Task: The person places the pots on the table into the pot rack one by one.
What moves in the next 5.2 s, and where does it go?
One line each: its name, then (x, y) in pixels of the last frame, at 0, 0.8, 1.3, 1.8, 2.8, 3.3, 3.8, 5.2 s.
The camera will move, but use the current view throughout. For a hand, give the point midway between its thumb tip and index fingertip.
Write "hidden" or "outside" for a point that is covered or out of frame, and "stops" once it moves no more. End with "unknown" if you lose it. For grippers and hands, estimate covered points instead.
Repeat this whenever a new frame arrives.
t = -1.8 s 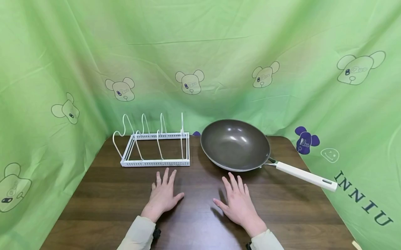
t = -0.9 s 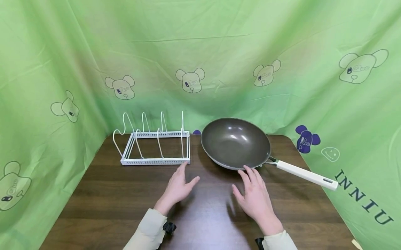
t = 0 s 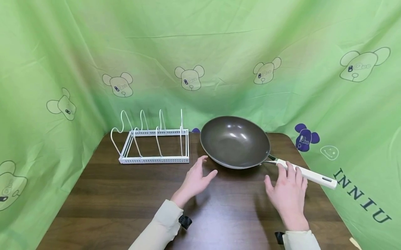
dark wok with white handle: (236, 142) (236, 142) (236, 142) (236, 142) (238, 141) (239, 140) (240, 140) (244, 141)
left hand: (222, 163) (228, 163) (226, 163) (228, 163) (232, 166) (235, 167) (238, 166) (251, 169)
right hand: (283, 171) (300, 177) (312, 177) (310, 181) (312, 188) (307, 193) (298, 193) (268, 195)

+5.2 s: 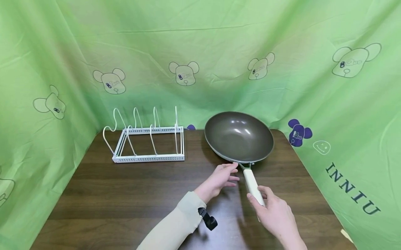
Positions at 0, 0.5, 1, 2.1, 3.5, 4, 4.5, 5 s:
left hand: (247, 165) (250, 166) (259, 169) (258, 169) (259, 176) stops
right hand: (264, 190) (257, 191) (253, 190) (254, 194) (249, 196) stops

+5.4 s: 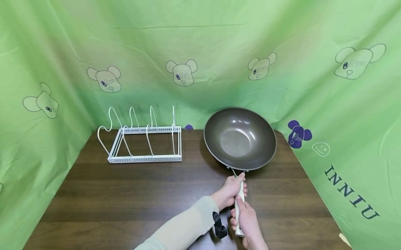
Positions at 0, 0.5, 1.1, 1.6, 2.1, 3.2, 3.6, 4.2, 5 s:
dark wok with white handle: (240, 140) (241, 139) (242, 140) (244, 139) (245, 134) (244, 116) (242, 112) (241, 106) (237, 97)
left hand: (256, 176) (255, 177) (254, 179) (256, 179) (256, 176) (253, 163) (252, 159) (249, 154) (246, 147)
right hand: (246, 199) (245, 199) (244, 200) (245, 201) (244, 199) (241, 186) (240, 183) (237, 178) (234, 170)

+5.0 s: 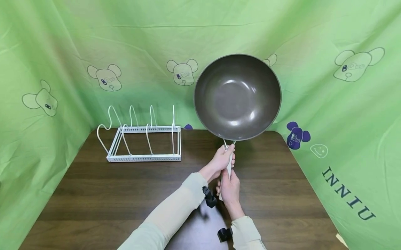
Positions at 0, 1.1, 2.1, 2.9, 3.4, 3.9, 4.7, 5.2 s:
dark wok with white handle: (237, 98) (233, 85) (228, 80) (223, 76) (219, 71) (212, 69) (207, 69) (201, 69)
left hand: (245, 148) (241, 139) (237, 136) (233, 133) (231, 130) (226, 128) (224, 128) (220, 128)
right hand: (233, 170) (230, 162) (226, 160) (223, 157) (221, 153) (217, 153) (215, 153) (213, 154)

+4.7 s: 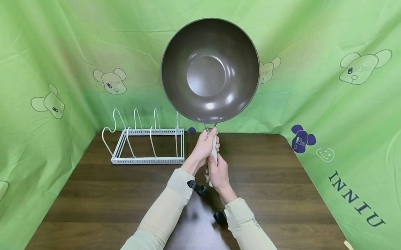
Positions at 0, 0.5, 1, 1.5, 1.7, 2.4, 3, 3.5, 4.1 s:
dark wok with white handle: (210, 72) (204, 72) (202, 72) (196, 72) (194, 72) (182, 76) (176, 77) (170, 79) (165, 78)
left hand: (227, 131) (224, 131) (222, 131) (218, 131) (216, 131) (209, 132) (205, 133) (202, 134) (197, 133)
right hand: (219, 156) (216, 157) (214, 157) (211, 156) (209, 157) (204, 158) (200, 160) (199, 160) (194, 161)

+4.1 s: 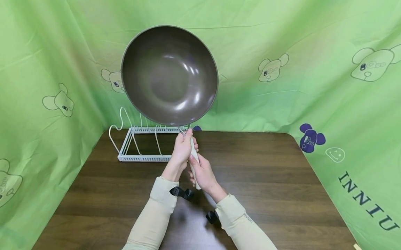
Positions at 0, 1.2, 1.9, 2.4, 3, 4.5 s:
dark wok with white handle: (170, 76) (157, 78) (147, 78) (139, 79) (135, 82) (109, 79)
left hand: (202, 132) (191, 134) (184, 137) (179, 138) (177, 140) (158, 140)
right hand: (199, 160) (188, 161) (180, 164) (176, 166) (174, 168) (157, 169)

